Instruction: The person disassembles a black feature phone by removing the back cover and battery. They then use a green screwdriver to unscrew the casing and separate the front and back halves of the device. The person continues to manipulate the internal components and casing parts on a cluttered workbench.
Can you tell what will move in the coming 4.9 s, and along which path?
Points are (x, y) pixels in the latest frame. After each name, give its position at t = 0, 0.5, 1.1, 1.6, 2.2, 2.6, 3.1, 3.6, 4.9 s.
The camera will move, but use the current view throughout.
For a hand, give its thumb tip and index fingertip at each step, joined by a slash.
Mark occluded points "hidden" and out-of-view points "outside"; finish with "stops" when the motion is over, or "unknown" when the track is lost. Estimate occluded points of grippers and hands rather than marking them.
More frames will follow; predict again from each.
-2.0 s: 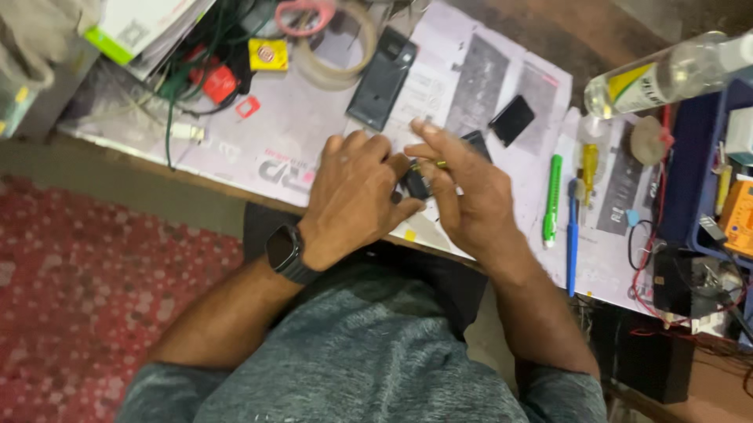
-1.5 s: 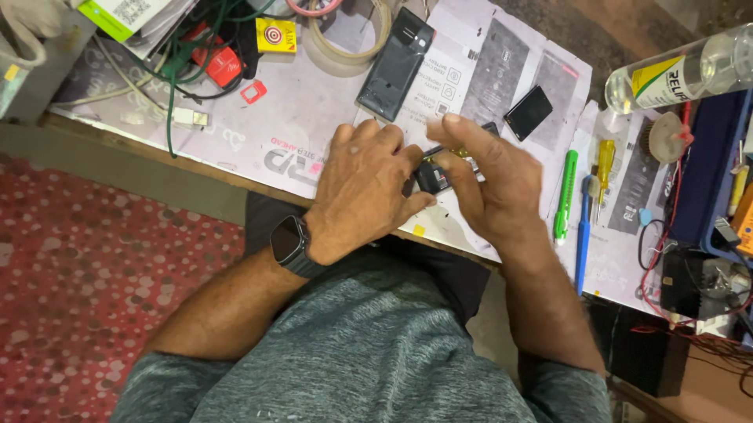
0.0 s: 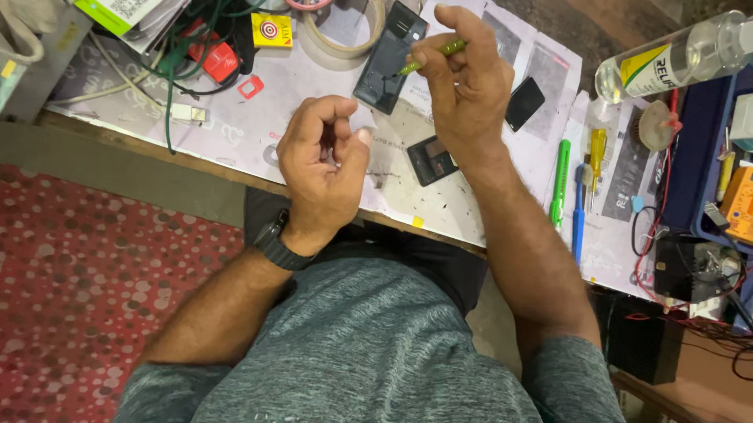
green precision screwdriver: (433, 56) (453, 79) (460, 113) (469, 111) (504, 124) (505, 132) (473, 133) (479, 133) (534, 153)
left hand: (363, 134)/(353, 108) (364, 125)/(367, 106) (384, 144)/(382, 121) (399, 141)/(393, 130) (407, 143)/(405, 138) (402, 141)/(399, 133) (409, 146)/(394, 147) (407, 147)/(392, 150) (431, 184)/(425, 139)
right hand: (419, 50)/(447, 15) (445, 67)/(478, 35) (455, 103)/(486, 65) (467, 102)/(500, 64) (508, 114)/(535, 81) (506, 128)/(544, 92) (471, 125)/(509, 88) (477, 126)/(515, 87) (536, 147)/(577, 121)

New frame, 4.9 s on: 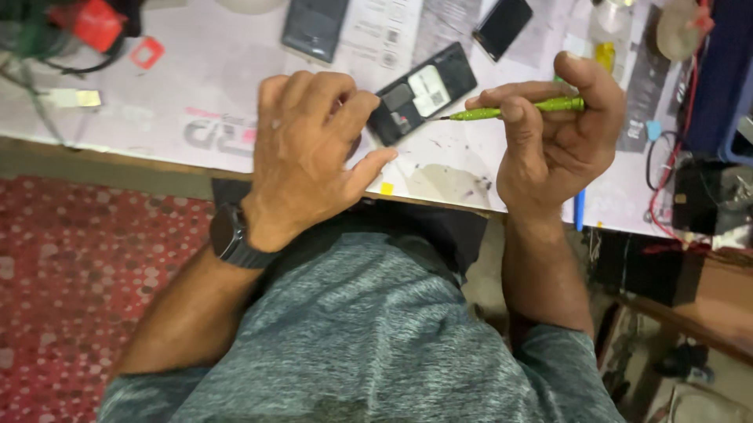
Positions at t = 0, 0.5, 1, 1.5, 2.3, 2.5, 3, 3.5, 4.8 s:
green precision screwdriver: (513, 109) (517, 129) (495, 154) (460, 175) (432, 169) (435, 156) hidden hidden hidden
black feature phone body with white label: (421, 94) (421, 99) (425, 107) (421, 108) (418, 108) (425, 100) (438, 88) stops
left hand: (391, 157)/(374, 104) (386, 157)/(378, 107) (394, 169)/(380, 123) (391, 175)/(377, 125) (389, 172)/(386, 123) (394, 166)/(394, 117) (404, 155)/(404, 106) (406, 150)/(403, 102) (402, 149)/(400, 102)
right hand: (516, 101)/(567, 60) (525, 123)/(566, 91) (506, 150)/(548, 113) (458, 167)/(494, 143) (423, 174)/(442, 146) (417, 165)/(431, 136) (429, 147)/(442, 115) (399, 162)/(411, 127) (419, 149)/(437, 107)

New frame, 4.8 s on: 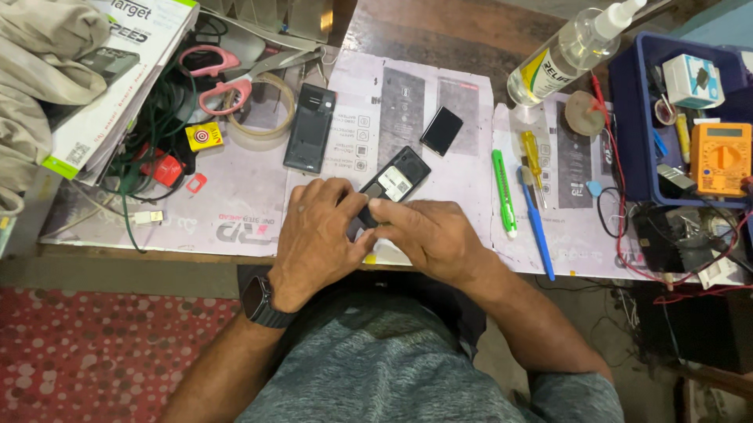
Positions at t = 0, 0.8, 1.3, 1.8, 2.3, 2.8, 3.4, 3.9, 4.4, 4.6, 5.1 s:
green precision screwdriver: hidden hidden (384, 217) (387, 216) (421, 143) (311, 123) (338, 143) (367, 179) (373, 181) (367, 185) (367, 184)
black feature phone body with white label: (389, 186) (386, 183) (381, 183) (381, 184) (377, 195) stops
left hand: (374, 235)/(365, 203) (371, 230)/(364, 199) (369, 228)/(356, 200) (369, 231)/(355, 203) (360, 244)/(326, 246) (338, 241)/(316, 253) (305, 207)/(285, 192) (324, 208)/(308, 193) (326, 211)/(320, 206) (328, 212)/(319, 209) (327, 213)/(317, 214)
right hand: (380, 233)/(380, 204) (378, 226)/(380, 198) (378, 220)/(377, 193) (380, 216)/(381, 194) (414, 134)/(420, 108) (301, 120)/(308, 91) (337, 135)/(341, 99) (364, 175)/(380, 140) (371, 177)/(382, 139) (366, 179)/(379, 143) (366, 180)/(376, 145)

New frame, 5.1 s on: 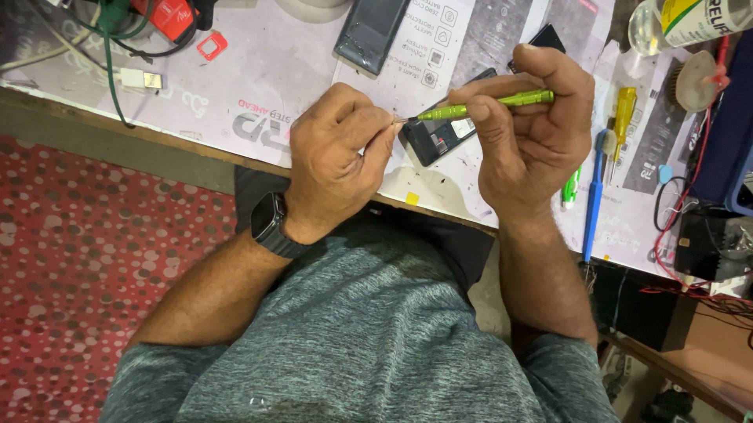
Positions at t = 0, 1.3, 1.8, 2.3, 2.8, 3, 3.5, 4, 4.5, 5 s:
green precision screwdriver: (480, 106) (473, 112) (472, 112) (491, 106) (552, 98) (561, 106) (560, 126) (514, 121) (504, 117) (496, 120)
black feature phone body with white label: (453, 119) (453, 119) (453, 119) (453, 119) (453, 119) (456, 120) (443, 127) (442, 132) stops
left hand: (399, 125)/(389, 123) (396, 127)/(386, 130) (395, 129)/(385, 132) (403, 139)/(387, 127) (441, 184)/(436, 120) (433, 179)/(435, 112) (418, 179)/(419, 110) (419, 181)/(413, 106) stops
right hand: (480, 99)/(522, 52) (468, 101)/(515, 58) (469, 101)/(514, 59) (489, 97)/(538, 55) (561, 79)/(615, 48) (566, 98)/(615, 71) (564, 116)/(613, 90) (508, 118)/(558, 85) (498, 114)/(546, 79) (487, 120)/(533, 83)

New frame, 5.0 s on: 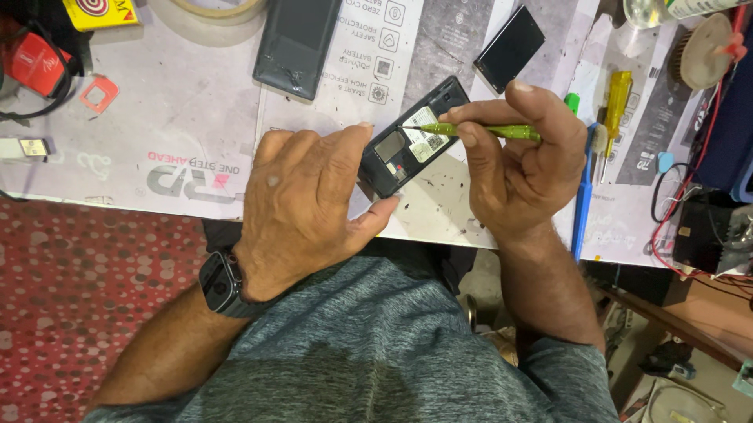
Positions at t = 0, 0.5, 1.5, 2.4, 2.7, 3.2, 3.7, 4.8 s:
green precision screwdriver: (478, 130) (470, 132) (454, 143) (458, 144) (463, 151) (468, 145) (474, 146) (459, 141)
left hand: (392, 200)/(363, 122) (391, 201)/(362, 123) (390, 206)/(363, 171) (395, 208)/(368, 182) (395, 213)/(368, 187) (397, 216)/(366, 192) (397, 221)/(368, 192) (395, 212)/(367, 180)
right hand: (468, 125)/(524, 86) (457, 125)/(508, 91) (463, 134)/(478, 88) (453, 131)/(468, 102) (442, 151)/(485, 109) (456, 130)/(484, 88) (457, 132)/(491, 92) (447, 125)/(493, 81)

